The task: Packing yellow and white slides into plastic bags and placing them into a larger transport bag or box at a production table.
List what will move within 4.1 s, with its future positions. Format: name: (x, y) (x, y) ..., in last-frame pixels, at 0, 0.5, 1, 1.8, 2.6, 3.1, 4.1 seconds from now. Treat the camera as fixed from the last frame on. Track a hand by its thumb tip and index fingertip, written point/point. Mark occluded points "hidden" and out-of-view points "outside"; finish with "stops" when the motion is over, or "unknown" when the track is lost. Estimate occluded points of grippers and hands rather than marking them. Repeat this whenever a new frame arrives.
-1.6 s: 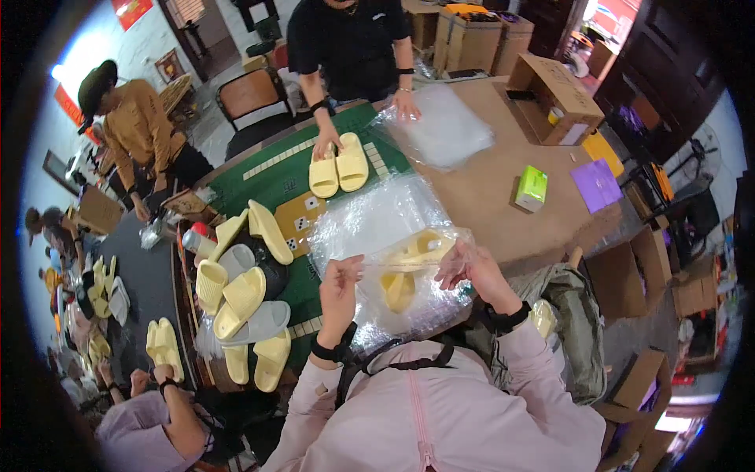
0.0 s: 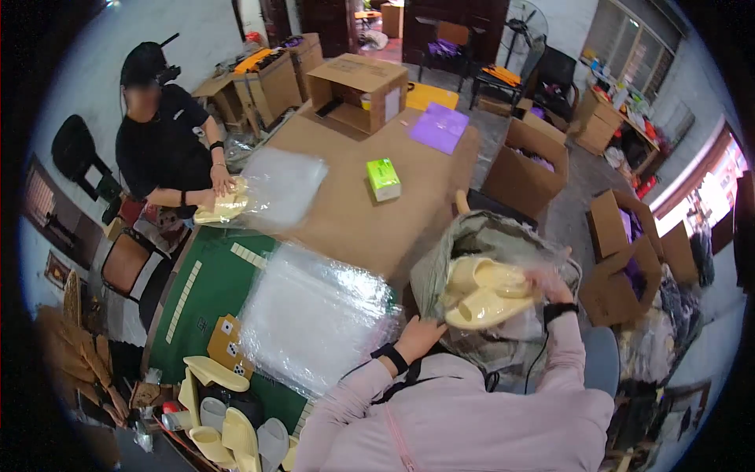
bagged pair of yellow slides: (488, 291) (481, 286) (482, 286) (471, 279) stops
left hand: (432, 337)/(443, 326) (433, 332)/(442, 316) (401, 335)/(398, 319) (359, 370)/(351, 363) (359, 377)/(345, 368) (337, 388)/(332, 380) (230, 448)/(227, 453)
right hand: (534, 274)/(529, 276) (553, 272)/(558, 263) (480, 274)/(481, 266) (402, 232)/(414, 236) (318, 214)/(324, 244) (343, 354)/(328, 345) (358, 366)/(342, 359)

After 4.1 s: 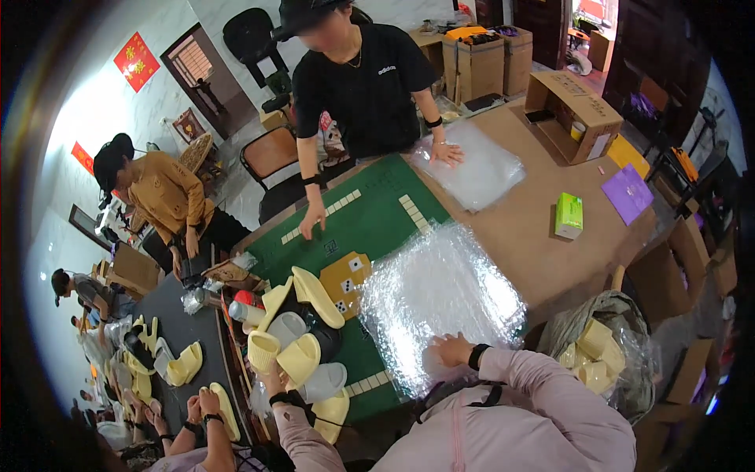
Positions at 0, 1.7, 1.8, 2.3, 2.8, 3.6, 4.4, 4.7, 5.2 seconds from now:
pair of yellow slides: (284, 356) (368, 350) (392, 349) (418, 322) (423, 320) (420, 321) (421, 314) (447, 323) (457, 316)
left hand: (268, 359)/(260, 360) (341, 365)/(346, 361) (366, 363)/(371, 361) (410, 337)/(417, 332) (438, 381)/(436, 371) (453, 390)/(450, 378) (449, 381)/(445, 369) (442, 377)/(441, 363) (440, 369)/(434, 361)
right hand: (441, 364)/(432, 349) (441, 372)/(433, 353) (439, 376)/(428, 355) (443, 379)/(429, 357) (447, 373)/(438, 367) (414, 334)/(414, 327) (422, 325)/(422, 318) (453, 331)/(446, 310) (465, 334)/(456, 320)

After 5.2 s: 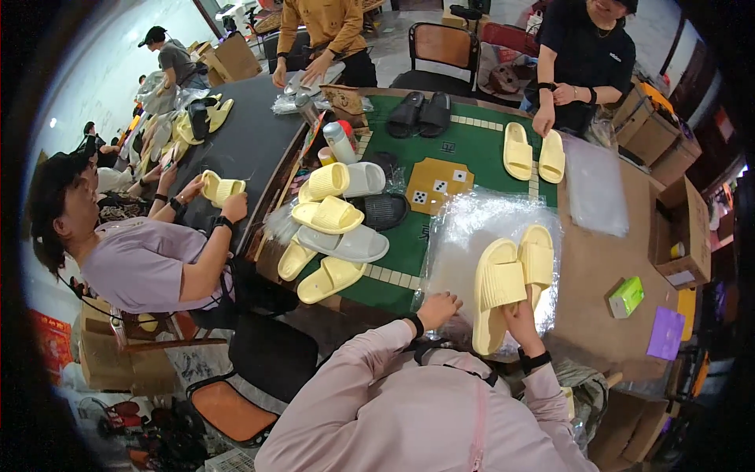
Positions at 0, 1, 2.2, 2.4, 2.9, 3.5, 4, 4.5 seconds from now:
pair of yellow slides: (513, 283) (504, 299) (511, 298) (517, 296) (503, 273) (492, 265) stops
clear plastic bag: (490, 265) (488, 263) (487, 253) (492, 253) (493, 258) (476, 253) stops
left hand: (455, 315)/(457, 305) (444, 292)/(444, 290) (478, 280)/(486, 272) (478, 280)/(484, 270) (494, 305)/(501, 298) (481, 303)/(486, 298) (477, 311)/(478, 303) (454, 313)/(460, 300)
right hand: (507, 303)/(510, 286) (511, 318)/(510, 297) (500, 315)/(501, 305) (502, 313)/(503, 305) (485, 289)/(494, 281) (477, 314)/(480, 297) (462, 305)/(471, 284) (475, 311)/(473, 308)

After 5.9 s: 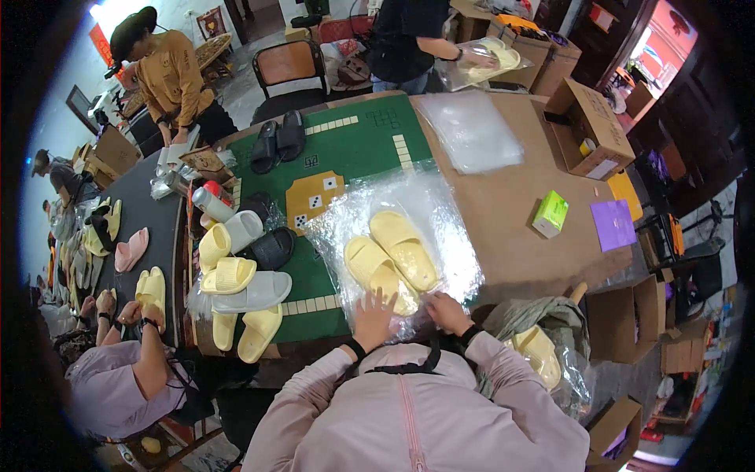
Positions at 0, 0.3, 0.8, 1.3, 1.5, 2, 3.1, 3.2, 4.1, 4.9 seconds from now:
pair of yellow slides: (390, 260) (386, 258) (381, 256) (367, 250) (364, 247) (355, 248) (500, 237) (515, 250) (530, 383) hidden
clear plastic bag: (383, 256) (379, 255) (376, 252) (369, 257) (367, 253) (357, 256) (501, 248) (514, 262) (529, 385) hidden
left hand: (394, 325)/(394, 293) (375, 313)/(377, 290) (366, 319)/(374, 308) (377, 312)/(371, 311) (369, 308)/(368, 306) (373, 304)/(377, 295) (376, 312)/(377, 298) (377, 312)/(378, 298) (386, 314)/(392, 300) (395, 311)/(402, 296)
right hand: (425, 307)/(430, 303) (410, 311)/(408, 293) (401, 303)/(396, 285) (407, 297)/(409, 276) (412, 285)/(413, 267) (389, 316)/(386, 294) (489, 325)/(499, 314) (503, 335)/(515, 324) (502, 400)/(511, 400) (499, 288)/(507, 285)

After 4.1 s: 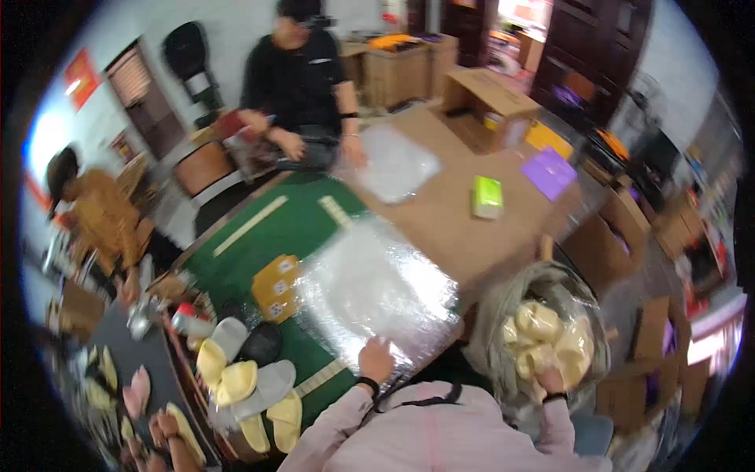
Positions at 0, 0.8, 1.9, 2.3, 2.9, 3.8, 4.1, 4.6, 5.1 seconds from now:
pair of yellow slides: (554, 347) hidden (529, 343) stops
clear plastic bag: (554, 349) hidden (529, 343) stops
pair of yellow slides: (225, 373) (225, 373) (225, 373) (225, 373) (225, 373) (222, 373) (225, 375) (230, 367) (247, 366)
left hand: (392, 355)/(392, 341) (399, 349)/(399, 333) (396, 352)/(392, 341) (387, 342)/(381, 331) (402, 337)/(402, 324) (242, 359)/(223, 365) (235, 357)/(215, 370) (242, 364)/(226, 362) (248, 371)/(236, 368)
right hand: (537, 374)/(545, 370) (482, 284)/(488, 279) (530, 259)/(534, 254) (385, 296)/(377, 285) (324, 315)/(318, 303) (400, 337)/(388, 324) (406, 339)/(391, 323) (406, 340)/(391, 327) (392, 343)/(384, 331)

